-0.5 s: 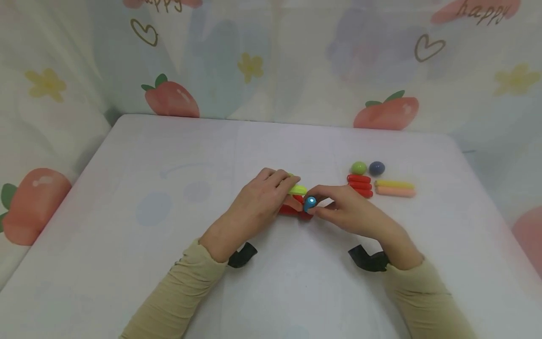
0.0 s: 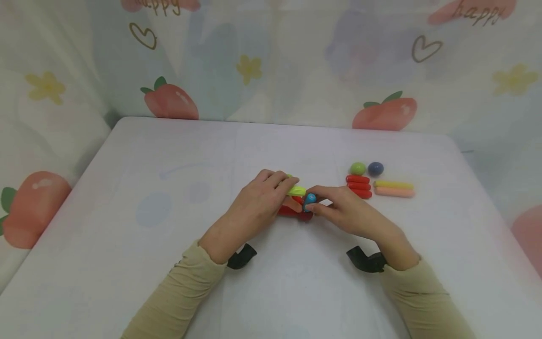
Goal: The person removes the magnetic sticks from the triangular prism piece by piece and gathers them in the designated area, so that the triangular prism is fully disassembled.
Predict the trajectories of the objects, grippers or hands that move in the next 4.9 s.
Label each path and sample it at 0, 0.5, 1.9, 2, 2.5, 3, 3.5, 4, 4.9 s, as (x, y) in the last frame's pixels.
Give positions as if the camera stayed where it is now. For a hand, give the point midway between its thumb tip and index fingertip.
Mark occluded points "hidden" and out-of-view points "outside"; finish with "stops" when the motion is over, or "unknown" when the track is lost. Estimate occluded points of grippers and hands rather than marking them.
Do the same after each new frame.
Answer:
blue magnetic stick: (310, 201) (312, 200) (348, 181) (350, 180) (361, 178) (363, 188) (358, 196) (354, 200) (358, 201)
right hand: (315, 208) (317, 206) (348, 181) (350, 180) (363, 180) (364, 190) (364, 198) (363, 200) (335, 192)

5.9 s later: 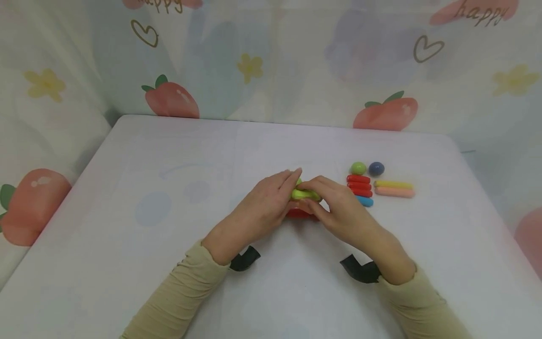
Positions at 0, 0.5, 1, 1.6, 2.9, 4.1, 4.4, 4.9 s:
lime-yellow magnetic stick: (305, 195) (306, 195) (318, 188) (345, 186) (357, 204) (364, 206) stops
right hand: (308, 198) (309, 197) (324, 191) (348, 189) (363, 205) (347, 206) (324, 213) (322, 220)

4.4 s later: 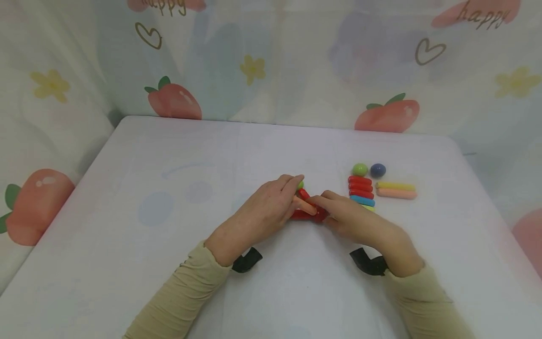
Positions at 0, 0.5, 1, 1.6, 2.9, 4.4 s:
green magnetic ball: (301, 185) (302, 186) (309, 183) (317, 190) (315, 207) (332, 191)
red magnetic stick: (307, 198) (308, 198) (312, 196) (307, 209) (298, 218) (298, 218)
red magnetic stick: hidden hidden (300, 189) (298, 190) (300, 201) (300, 201)
magnetic stick-and-ball structure: (299, 205) (300, 207) (299, 205) (282, 203) (269, 202) hidden
left hand: (311, 191) (310, 194) (304, 202) (272, 198) (308, 209) unknown
right hand: (325, 214) (324, 221) (322, 221) (317, 216) (318, 212) (336, 192)

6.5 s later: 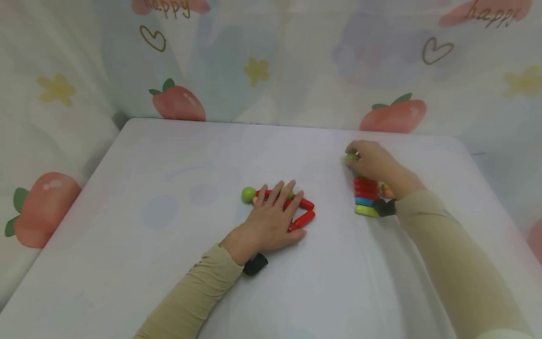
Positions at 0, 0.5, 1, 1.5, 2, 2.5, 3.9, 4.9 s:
red magnetic stick: (303, 220) (303, 220) (303, 220) (303, 220) (303, 220) (303, 220) (305, 226) (331, 211)
right hand: (357, 158) (362, 151) (360, 161) (348, 186) (324, 214) (315, 225) (310, 230) (334, 217)

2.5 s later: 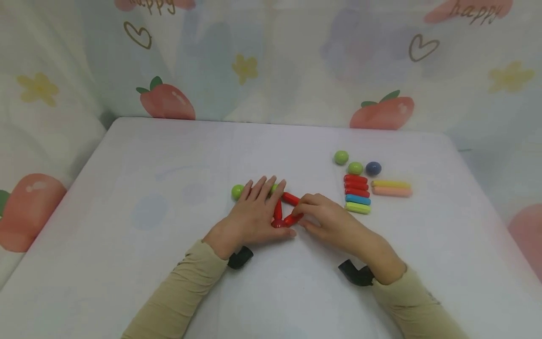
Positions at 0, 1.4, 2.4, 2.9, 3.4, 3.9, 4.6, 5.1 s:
red magnetic stick: (293, 218) (295, 224) (320, 209) (331, 207) (341, 203) (352, 201) (352, 209) (350, 212)
right hand: (304, 223) (300, 228) (324, 214) (333, 212) (343, 209) (353, 206) (355, 213) (354, 210)

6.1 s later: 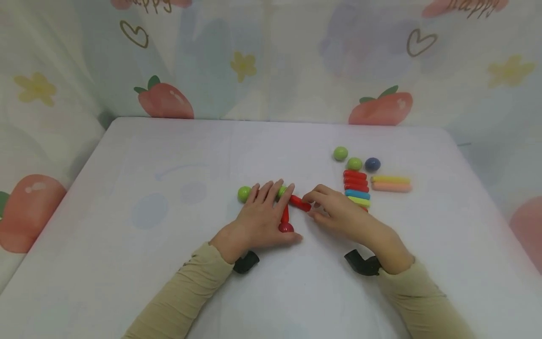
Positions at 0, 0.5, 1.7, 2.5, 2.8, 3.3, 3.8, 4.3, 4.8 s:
red magnetic stick: (300, 203) (302, 205) (306, 211) (322, 203) (327, 203) (336, 204) (346, 209) (353, 208) (349, 212)
right hand: (316, 209) (310, 207) (310, 214) (326, 207) (331, 208) (338, 210) (350, 213) (361, 211) (355, 215)

